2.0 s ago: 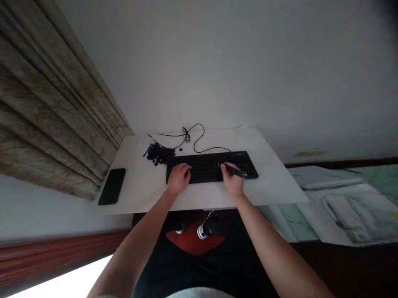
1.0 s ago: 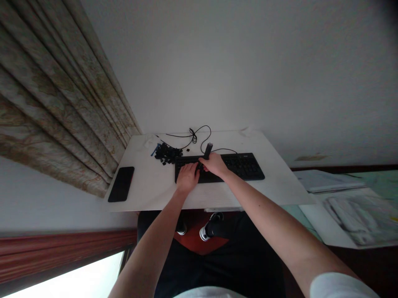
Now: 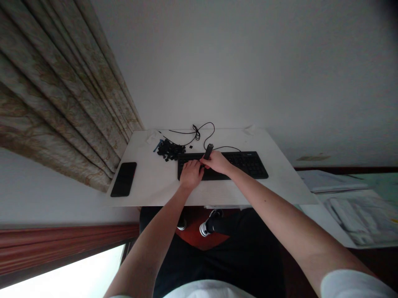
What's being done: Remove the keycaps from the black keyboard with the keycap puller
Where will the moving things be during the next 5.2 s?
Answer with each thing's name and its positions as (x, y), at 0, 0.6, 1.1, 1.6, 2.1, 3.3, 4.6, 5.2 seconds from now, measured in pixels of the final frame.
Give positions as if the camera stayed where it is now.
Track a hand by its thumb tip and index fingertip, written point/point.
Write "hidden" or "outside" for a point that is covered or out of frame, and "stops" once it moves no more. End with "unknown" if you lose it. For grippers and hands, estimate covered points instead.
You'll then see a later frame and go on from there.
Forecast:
black keycap puller: (208, 153) (205, 154) (208, 148) (241, 152) (242, 168) (250, 166) (214, 149) (213, 152)
right hand: (200, 161)/(202, 164) (201, 162)/(203, 167) (198, 154)/(201, 159) (226, 150)/(226, 152) (235, 163)/(235, 158) (242, 162)/(243, 159) (206, 155)/(210, 162) (205, 159)/(207, 163)

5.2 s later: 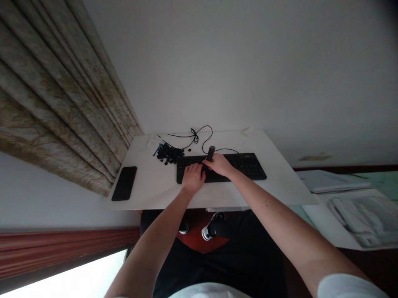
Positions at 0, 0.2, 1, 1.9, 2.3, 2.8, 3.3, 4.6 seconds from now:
black keycap puller: (210, 155) (210, 155) (208, 158) (238, 171) (236, 169) (237, 169) (237, 168) (226, 155)
small black keycap: hidden hidden hidden hidden (189, 160) (188, 169) (178, 150) hidden
left hand: (204, 173)/(204, 167) (206, 172)/(204, 168) (207, 171)/(204, 167) (197, 169)/(203, 167) (185, 165)/(190, 161) (187, 170)/(191, 169) (177, 152)/(180, 151) (209, 172)/(208, 164)
right hand: (203, 162)/(206, 166) (203, 164)/(204, 166) (202, 165)/(204, 169) (229, 166)/(229, 161) (228, 165)/(228, 160) (229, 165)/(228, 162) (230, 164)/(230, 161) (216, 156)/(217, 164)

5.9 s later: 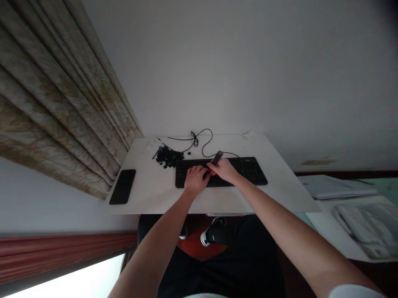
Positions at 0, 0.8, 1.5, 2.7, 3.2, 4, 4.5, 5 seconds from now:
black keycap puller: (216, 159) (212, 160) (222, 135) (239, 174) (242, 172) (228, 160) (221, 158) (219, 159)
left hand: (209, 175)/(209, 172) (209, 175)/(208, 169) (208, 174)/(206, 172) (174, 152)/(172, 150) (211, 175)/(214, 170) (207, 176)/(210, 169) (208, 176)/(211, 171) (210, 176)/(211, 171)
right hand: (207, 165)/(208, 169) (205, 166)/(207, 171) (208, 142)/(212, 149) (233, 168)/(232, 163) (237, 168)/(238, 162) (218, 164)/(219, 166) (214, 165)/(216, 168) (211, 167)/(216, 171)

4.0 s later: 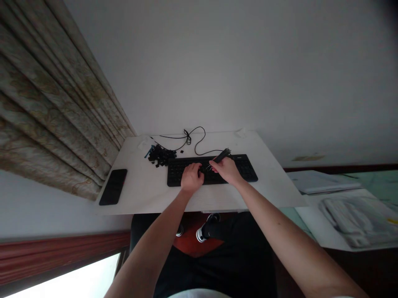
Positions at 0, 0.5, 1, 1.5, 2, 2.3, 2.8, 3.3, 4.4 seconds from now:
black keycap puller: (220, 158) (213, 156) (210, 157) (211, 154) (209, 157) (210, 158) (209, 159) (215, 145) (238, 168)
left hand: (199, 174)/(202, 167) (200, 174)/(203, 169) (202, 174)/(203, 169) (203, 174)/(204, 167) (204, 174)/(203, 171) (204, 173)/(203, 171) (205, 173)/(203, 170) (206, 172)/(204, 171) (191, 160)/(191, 158)
right hand: (209, 162)/(211, 164) (205, 163)/(207, 166) (202, 165)/(207, 168) (203, 162)/(207, 167) (203, 166)/(204, 166) (204, 167)/(204, 167) (203, 167)/(203, 168) (204, 154)/(205, 156) (231, 164)/(232, 162)

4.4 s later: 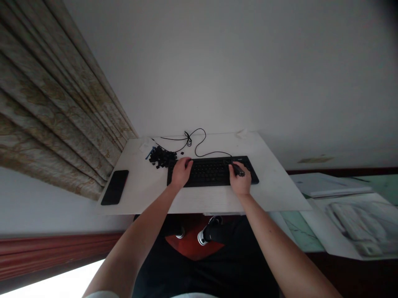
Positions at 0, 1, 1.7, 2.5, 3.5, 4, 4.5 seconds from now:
black keycap puller: (238, 170) (241, 170) (217, 157) (212, 154) (213, 157) (213, 160) (212, 161)
left hand: (191, 162)/(191, 160) (206, 175)/(206, 171) (206, 174)/(205, 171) (204, 174)/(205, 169) (207, 174)/(206, 170) stops
right hand: (231, 166)/(232, 163) (232, 165)/(234, 164) (208, 165)/(210, 168) (205, 163)/(209, 167) (207, 165)/(208, 169) stops

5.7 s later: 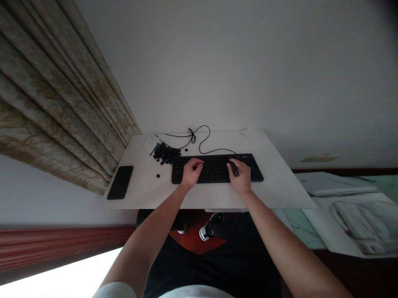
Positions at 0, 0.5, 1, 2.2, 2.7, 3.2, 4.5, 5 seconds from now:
black keycap puller: (234, 169) (234, 169) (234, 169) (250, 169) (228, 154) (224, 151) (222, 155) (222, 157)
small black keycap: (158, 175) (158, 175) (164, 166) hidden hidden hidden hidden hidden
left hand: (200, 164)/(204, 164) (157, 177)/(158, 173) (163, 168)/(166, 169) (212, 172)/(213, 169) (214, 173)/(214, 167) (216, 173)/(213, 167) (218, 171)/(216, 167) (219, 171)/(216, 168)
right hand: (229, 165)/(229, 161) (229, 165)/(228, 161) (228, 165)/(228, 161) (239, 163)/(239, 162) (218, 159)/(220, 163) (214, 158)/(218, 163) (215, 162)/(215, 165) (216, 164)/(216, 167)

